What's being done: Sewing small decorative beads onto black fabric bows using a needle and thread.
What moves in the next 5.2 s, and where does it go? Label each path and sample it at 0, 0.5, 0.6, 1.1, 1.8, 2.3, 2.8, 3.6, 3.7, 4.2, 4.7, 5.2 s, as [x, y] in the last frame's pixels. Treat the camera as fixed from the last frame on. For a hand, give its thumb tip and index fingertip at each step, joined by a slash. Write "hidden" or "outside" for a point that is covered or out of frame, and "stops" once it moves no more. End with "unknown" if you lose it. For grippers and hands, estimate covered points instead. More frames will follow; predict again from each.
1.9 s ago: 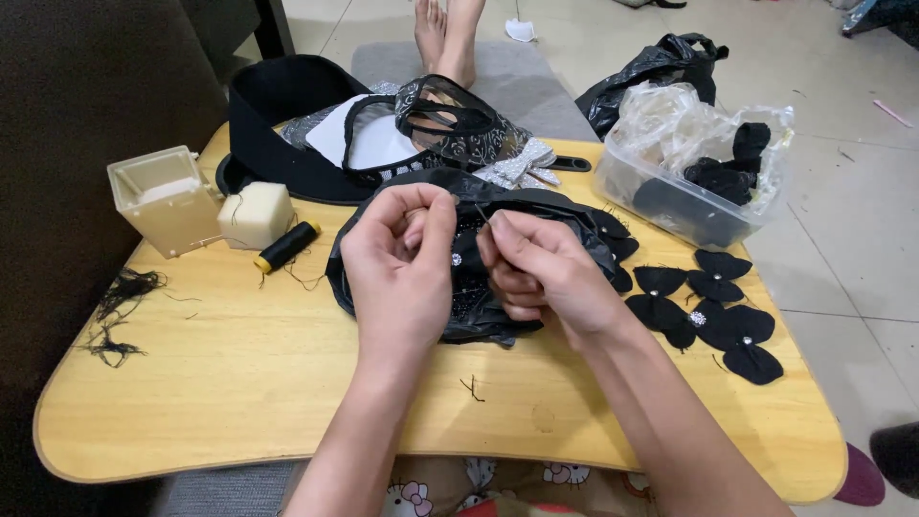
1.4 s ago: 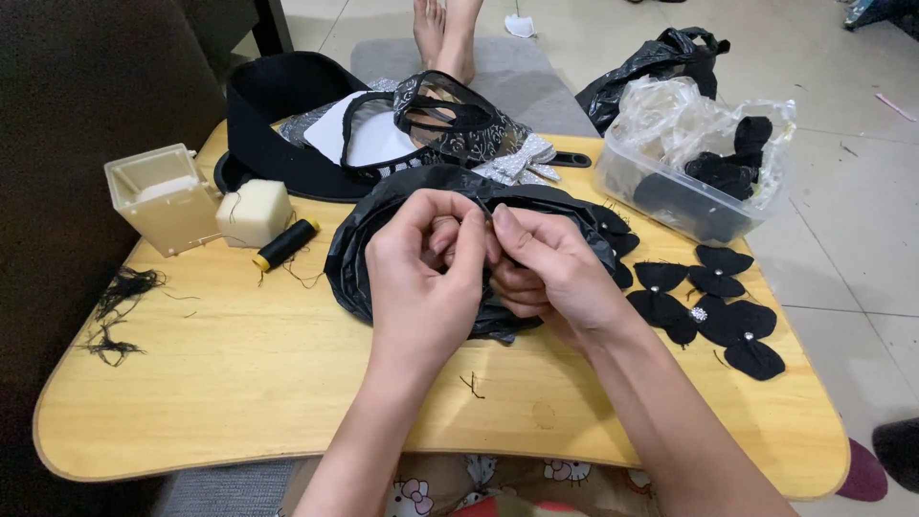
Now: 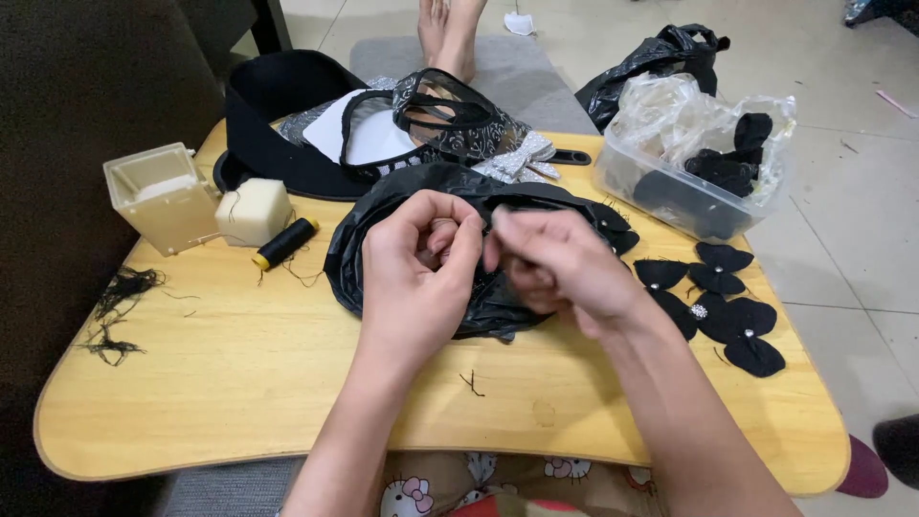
black thread snips: hidden hidden [642, 185] [638, 224] stops
sewing needle: hidden hidden hidden hidden [608, 207] hidden hidden hidden hidden [575, 204] [571, 211] [516, 222]
left hand: [472, 227]/[483, 235] [481, 231]/[489, 238] [482, 221]/[490, 222] [452, 164]/[460, 166] [363, 195]/[367, 196] [328, 187]/[332, 193] [244, 184]/[247, 184] [186, 196]/[194, 190] [184, 197]/[194, 190] [93, 211]/[93, 207] [165, 270]/[185, 239] [503, 220]/[510, 222]
right hand: [503, 211]/[492, 261] [580, 163]/[569, 187] [617, 192]/[629, 190] [500, 214]/[480, 237] [642, 162]/[611, 184] [612, 174]/[586, 198] [645, 169]/[608, 191] [664, 162]/[614, 190] [653, 164]/[605, 192] [610, 167]/[574, 199] [543, 212]/[532, 210] [542, 200]/[521, 209]

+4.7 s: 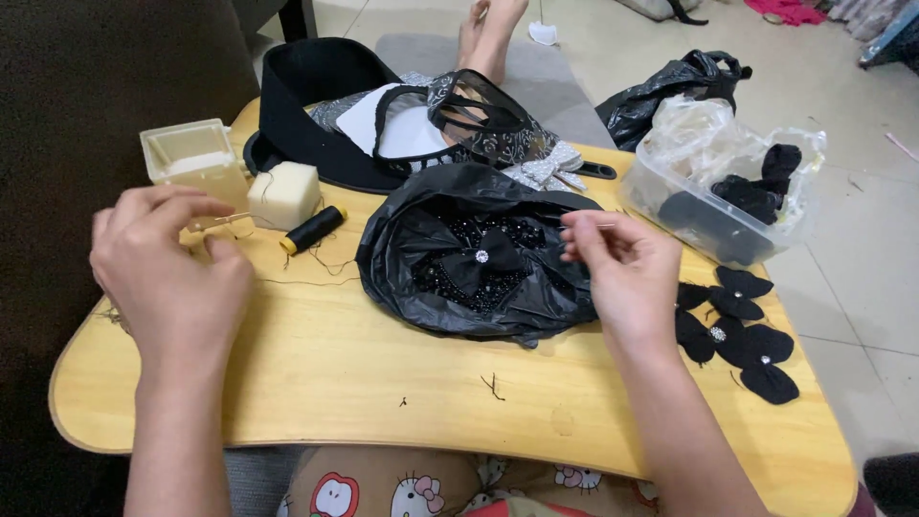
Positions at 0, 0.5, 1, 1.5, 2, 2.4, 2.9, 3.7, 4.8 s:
sewing needle: [606, 225] [552, 232] [545, 240] hidden hidden hidden hidden hidden hidden
small red-tipped needle threader: hidden hidden hidden hidden hidden [620, 251] [639, 234] [675, 202] hidden
length of black thread: [299, 281] [305, 279] [321, 281] [304, 283] [306, 282] [299, 282] [290, 282] stops
left hand: [201, 250]/[223, 220] [547, 229]/[553, 231] [534, 223]/[548, 226] [534, 233]/[540, 227] [507, 222]/[510, 214] [484, 221]/[488, 214] [481, 220]/[486, 218] [553, 269]/[563, 274] [515, 224]/[527, 224]
right hand: [578, 224]/[567, 222] [581, 213]/[556, 220] [548, 250]/[549, 244] [535, 254]/[524, 244] [569, 253]/[587, 227] [535, 263]/[525, 244] [629, 258]/[626, 263] [670, 208]/[672, 195] [562, 228]/[546, 227]

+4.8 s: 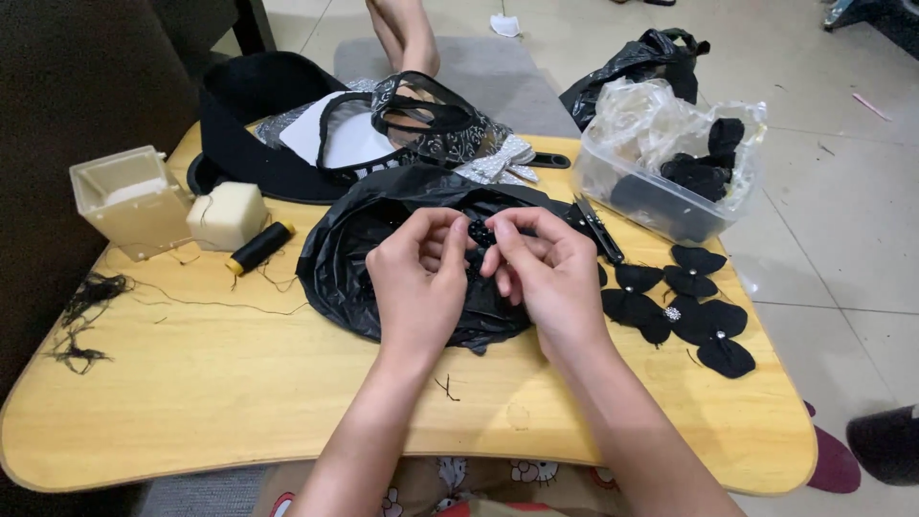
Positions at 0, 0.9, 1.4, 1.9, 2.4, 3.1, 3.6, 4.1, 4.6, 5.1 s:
left hand: [455, 223]/[467, 222] [475, 235]/[486, 222] [482, 233]/[489, 218] [484, 232]/[491, 218] [475, 229]/[482, 221] [461, 221]/[470, 224] [441, 215]/[453, 210] [441, 222]/[450, 218] [452, 225]/[457, 218] [464, 240]/[469, 227]
right hand: [502, 223]/[488, 222] [503, 226]/[501, 223] [495, 238]/[496, 231] [496, 231]/[497, 227] [485, 234]/[488, 235] [494, 242]/[491, 238] [503, 232]/[495, 235] [500, 232]/[490, 226] [490, 240]/[480, 229] [490, 240]/[486, 236]

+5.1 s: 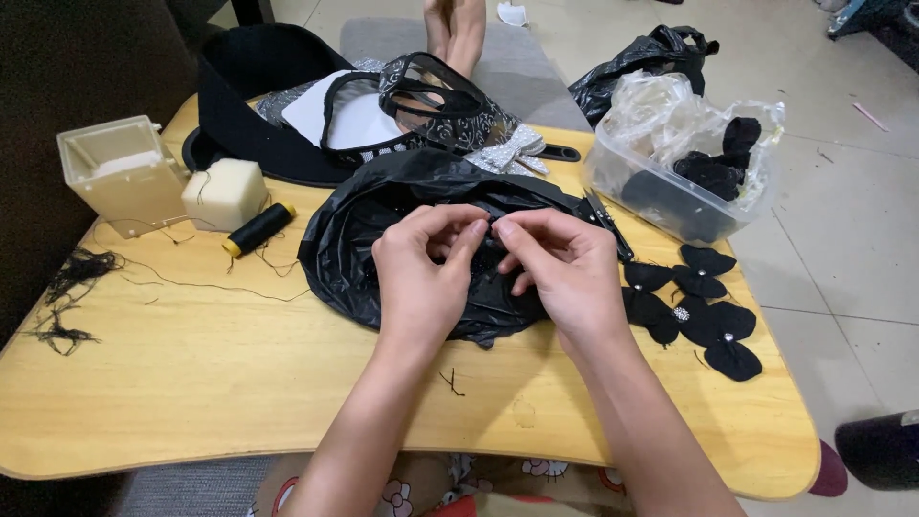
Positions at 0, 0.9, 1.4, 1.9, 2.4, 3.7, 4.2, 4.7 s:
length of black thread: [221, 287] [226, 286] [228, 287] [230, 286] [229, 291] [221, 294] [226, 295] [187, 296]
left hand: [478, 228]/[485, 214] [488, 234]/[496, 217] [484, 232]/[498, 219] [486, 229]/[497, 218] [488, 230]/[501, 220] [477, 217]/[478, 228] [458, 203]/[458, 218] [298, 182]/[297, 189]
right hand: [504, 229]/[501, 224] [505, 233]/[502, 227] [506, 235]/[501, 230] [508, 233]/[501, 228] [510, 230]/[504, 228] [497, 242]/[483, 233] [489, 245]/[478, 231] [493, 236]/[483, 223]

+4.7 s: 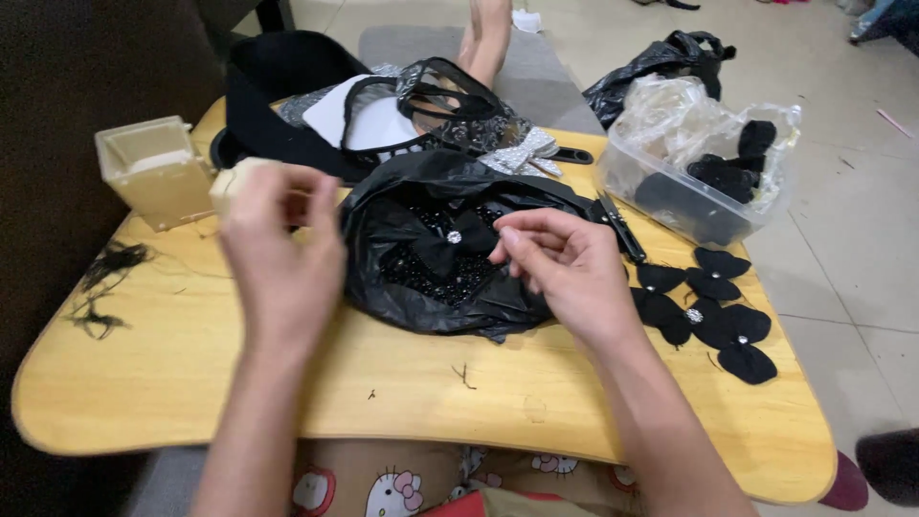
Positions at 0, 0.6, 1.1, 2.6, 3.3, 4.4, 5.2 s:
black thread spool with yellow core: [283, 226] [278, 227] [406, 181] [481, 204] [464, 226] [487, 218] [502, 199]
small red-tipped needle threader: hidden [490, 216] [505, 212] [524, 182] [511, 194] [525, 192] hidden
left hand: [323, 180]/[323, 186] [281, 242]/[255, 248] [361, 176]/[405, 194] [445, 205]/[430, 161] [414, 186]/[420, 190] [471, 198]/[441, 158] [416, 179]/[418, 195]
right hand: [510, 235]/[499, 222] [501, 204]/[498, 216] [513, 172]/[482, 184] [511, 211]/[511, 196] [501, 209]/[505, 198] [510, 209]/[512, 200] [545, 192]/[547, 186]

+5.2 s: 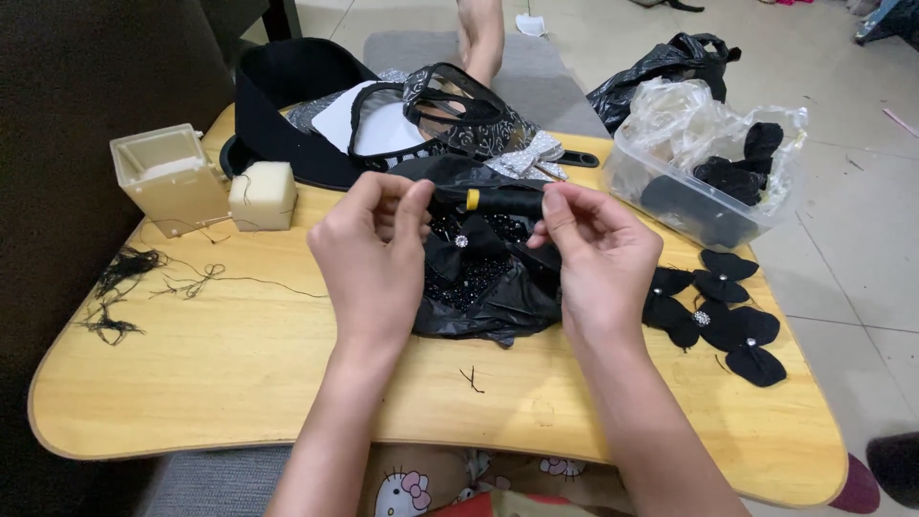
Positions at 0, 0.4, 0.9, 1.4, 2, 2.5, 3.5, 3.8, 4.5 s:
black thread spool with yellow core: [507, 201] [505, 198] [501, 207] [515, 200] [522, 199] [428, 164] [409, 199] hidden hidden
small red-tipped needle threader: hidden hidden hidden hidden hidden hidden [438, 195] [429, 209] [448, 248]
left hand: [421, 182]/[423, 197] [482, 203]/[468, 167] [468, 188]/[467, 199] [455, 189]/[434, 215] [228, 178]/[242, 189] [150, 174]/[172, 177] [384, 197]/[377, 207] [415, 214]/[408, 220] [421, 223]/[416, 221]
right hand: [551, 194]/[553, 187] [546, 190]/[552, 184] [531, 196]/[535, 191] [557, 190]/[556, 187] [566, 195]/[561, 188] [467, 147]/[461, 131] [436, 219]/[431, 215] [422, 241]/[419, 227] [419, 260]/[416, 242]

